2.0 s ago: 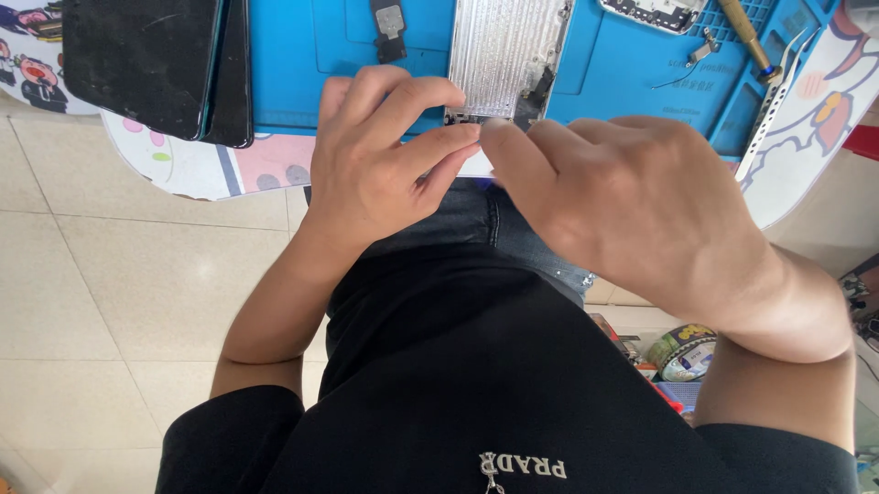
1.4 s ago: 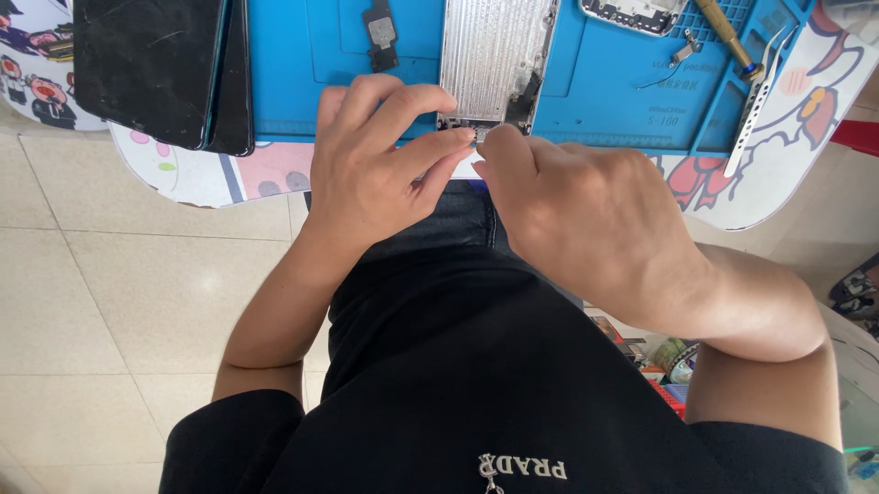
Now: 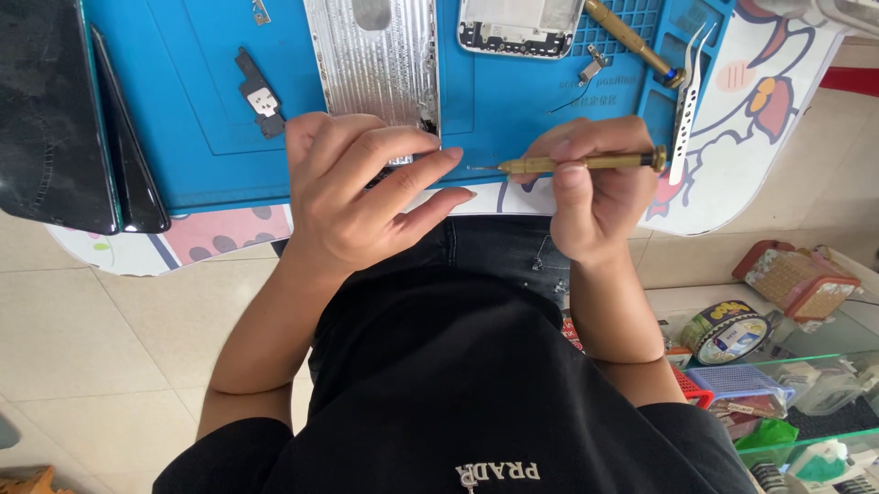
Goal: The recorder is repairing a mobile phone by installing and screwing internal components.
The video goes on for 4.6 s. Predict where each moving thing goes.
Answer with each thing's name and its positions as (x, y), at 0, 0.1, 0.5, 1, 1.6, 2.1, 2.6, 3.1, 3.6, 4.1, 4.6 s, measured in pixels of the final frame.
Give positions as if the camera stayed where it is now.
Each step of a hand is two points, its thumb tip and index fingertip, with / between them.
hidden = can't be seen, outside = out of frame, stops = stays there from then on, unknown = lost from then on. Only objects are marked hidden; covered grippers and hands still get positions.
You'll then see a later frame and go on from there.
gold precision screwdriver with black-banded cap: (580, 163) (578, 167) (562, 165) (565, 165) (563, 168) (559, 166) (536, 181) (483, 180) (507, 173) (493, 182) (486, 189)
left hand: (464, 194)/(451, 156) (464, 195)/(451, 159) (470, 192)/(451, 173) (461, 180)/(446, 183) (459, 177)/(438, 186) (461, 182)/(443, 185) (346, 194)/(351, 176) (358, 200)/(361, 178) (363, 189)/(366, 184) stops
right hand: (566, 161)/(573, 146) (570, 168)/(569, 154) (561, 167)/(556, 152) (562, 170)/(557, 152) (553, 172)/(555, 155) (550, 170)/(550, 153) (528, 182)/(530, 149) (436, 178)/(455, 165) (457, 177)/(474, 160) (436, 175)/(456, 163) (422, 178)/(448, 167)

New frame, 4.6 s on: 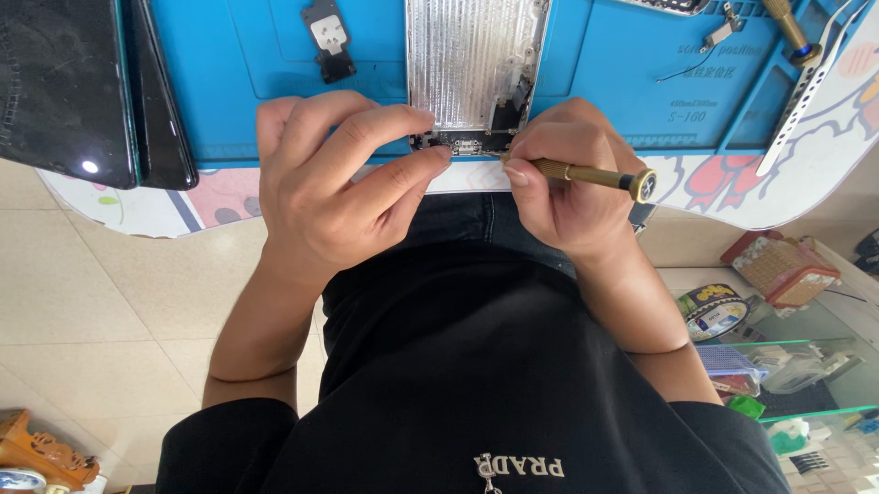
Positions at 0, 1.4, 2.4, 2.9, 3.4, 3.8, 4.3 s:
gold precision screwdriver with black-banded cap: (580, 174) (550, 213) (495, 216) (501, 219) (496, 220) (514, 221) (708, 172)
left hand: (434, 156)/(444, 155) (538, 212)/(534, 200) (486, 203)/(492, 162) (481, 197)/(490, 157) (484, 194)/(494, 152) (494, 192)/(492, 152) (510, 194)/(504, 156)
right hand: (503, 153)/(534, 142) (493, 168)/(528, 169) (492, 240)/(542, 240) (483, 240)/(524, 209) (496, 242)/(539, 251) (495, 238)/(552, 238) (696, 164)/(698, 150)

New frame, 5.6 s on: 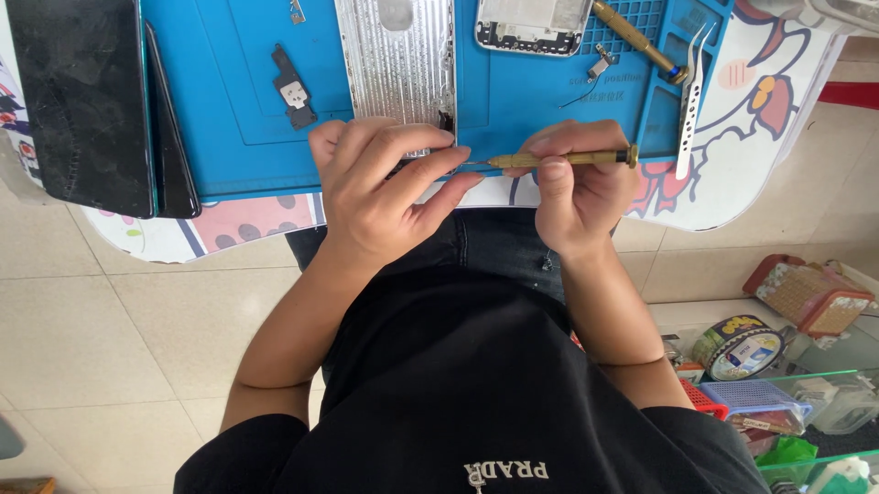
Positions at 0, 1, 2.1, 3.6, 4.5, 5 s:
gold precision screwdriver with black-banded cap: (560, 159) (568, 154) (564, 153) (440, 178) (456, 151) (456, 184)
left hand: (481, 176)/(461, 154) (477, 169)/(463, 161) (480, 176)/(462, 151) (376, 187)/(356, 156) (381, 184)/(356, 157) (374, 188)/(357, 155)
right hand: (549, 158)/(549, 144) (557, 154)/(558, 142) (552, 153)/(554, 141) (398, 190)/(425, 156) (430, 159)/(446, 132) (406, 175)/(428, 164)

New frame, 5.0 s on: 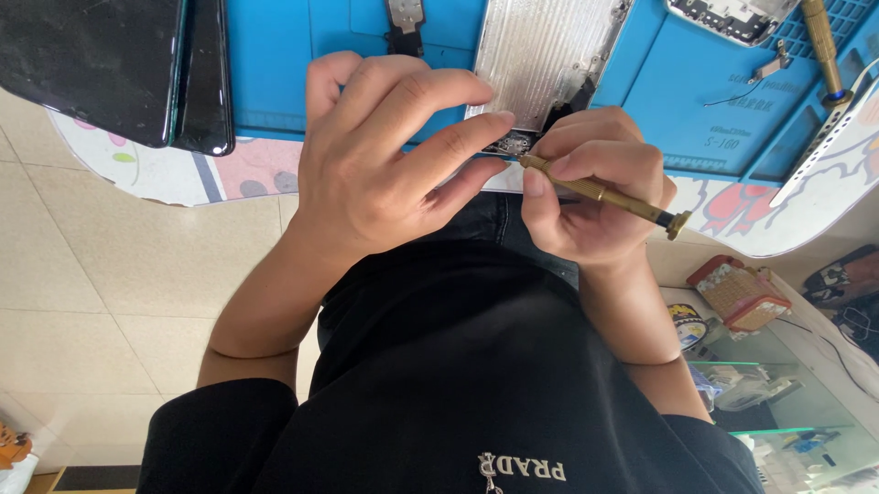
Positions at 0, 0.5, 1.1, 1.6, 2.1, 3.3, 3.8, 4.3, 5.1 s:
gold precision screwdriver with black-banded cap: (599, 192) (588, 200) (580, 206) (571, 203) (588, 200) (565, 208) (567, 204) (583, 196) (645, 190)
left hand: (488, 169)/(495, 127) (484, 167)/(494, 133) (482, 168)/(492, 134) (483, 167)/(492, 132) (465, 202)/(441, 176) (471, 168)/(452, 148) (460, 155)/(457, 149) (464, 160)/(466, 159) (464, 173)/(471, 139)
right hand: (527, 161)/(573, 159) (513, 162)/(557, 162) (509, 165)/(552, 167) (505, 162)/(534, 160) (527, 171)/(556, 163) (514, 179)/(525, 174) (516, 178)/(526, 167) (530, 178)/(539, 166) (599, 183)/(601, 166)

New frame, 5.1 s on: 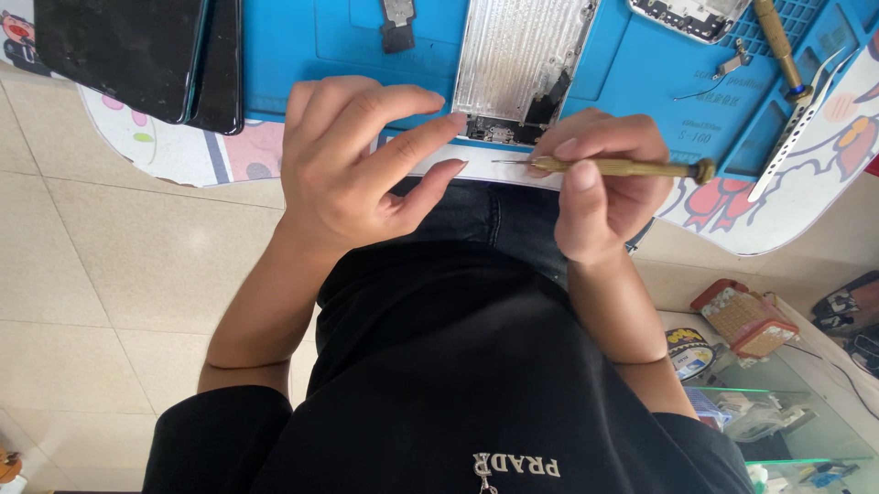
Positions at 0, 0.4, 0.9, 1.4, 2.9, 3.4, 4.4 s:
gold precision screwdriver with black-banded cap: (618, 167) (657, 151) (649, 152) (602, 133) (574, 148) (563, 156) hidden
left hand: (454, 158)/(457, 120) (470, 152)/(470, 138) (486, 149)/(470, 147) (461, 158)/(465, 125) (454, 146)/(462, 110) (449, 146)/(462, 110) (501, 170)/(507, 153)
right hand: (575, 162)/(579, 149) (617, 142)/(622, 125) (604, 141)/(608, 128) (532, 132)/(550, 124) (499, 123)/(525, 118) (485, 127)/(516, 117) (520, 196)/(515, 185)

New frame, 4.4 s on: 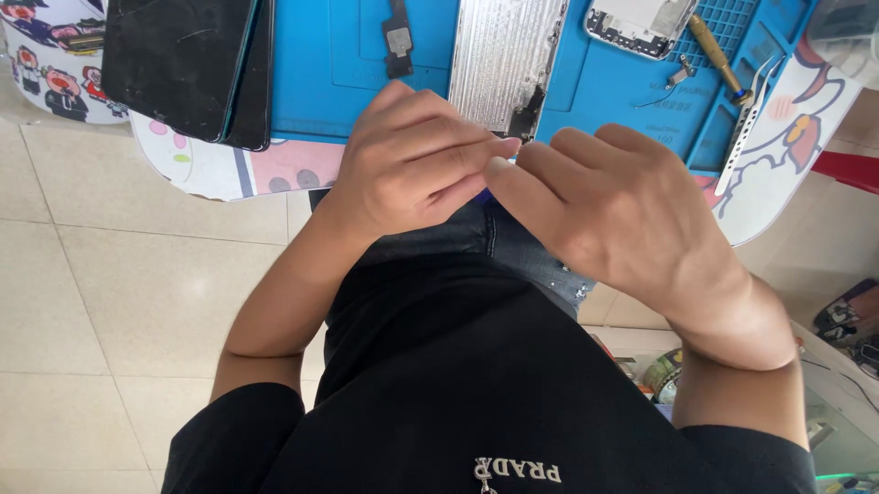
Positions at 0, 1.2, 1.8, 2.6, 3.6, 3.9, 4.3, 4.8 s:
gold precision screwdriver with black-banded cap: hidden (483, 160) (639, 174) (694, 125) (778, 169) (783, 144) (759, 128) (767, 125)
left hand: (503, 168)/(507, 149) (470, 166)/(485, 137) (478, 175)/(491, 134) (439, 100)/(430, 161) (460, 88)/(482, 24) (441, 79)/outside (418, 60)/outside (408, 61)/outside
right hand: (521, 183)/(516, 171) (495, 180)/(522, 182) (645, 167)/(634, 182) (713, 139)/(692, 135) (750, 172)/(752, 172) (754, 164)/(745, 161) (735, 148)/(724, 148) (744, 147)/(732, 144)

